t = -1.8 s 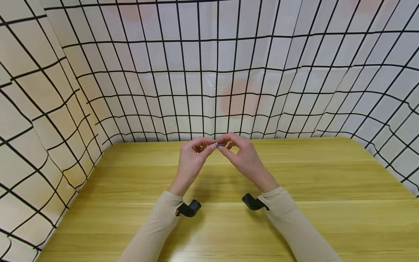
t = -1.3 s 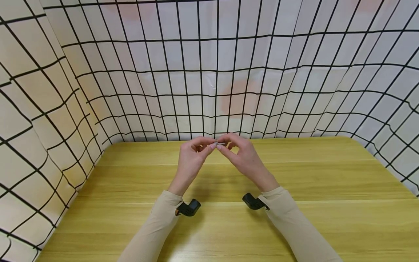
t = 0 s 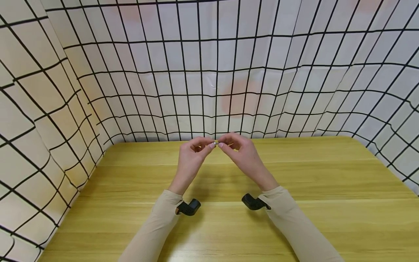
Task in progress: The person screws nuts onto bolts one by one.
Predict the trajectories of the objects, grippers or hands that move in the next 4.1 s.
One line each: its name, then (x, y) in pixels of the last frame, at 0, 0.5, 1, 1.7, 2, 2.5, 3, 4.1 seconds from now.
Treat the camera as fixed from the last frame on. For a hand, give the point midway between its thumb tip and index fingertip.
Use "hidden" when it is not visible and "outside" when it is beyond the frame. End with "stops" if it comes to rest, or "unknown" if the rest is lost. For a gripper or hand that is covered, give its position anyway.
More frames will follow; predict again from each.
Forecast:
small metal bolt with nut: (217, 143) (216, 145) (215, 147) (214, 151) (214, 153) (215, 157) (213, 161) (214, 165)
left hand: (223, 143) (221, 144) (221, 147) (220, 150) (220, 153) (221, 157) (220, 161) (220, 164)
right hand: (226, 143) (226, 144) (226, 148) (224, 151) (224, 153) (225, 156) (223, 160) (224, 165)

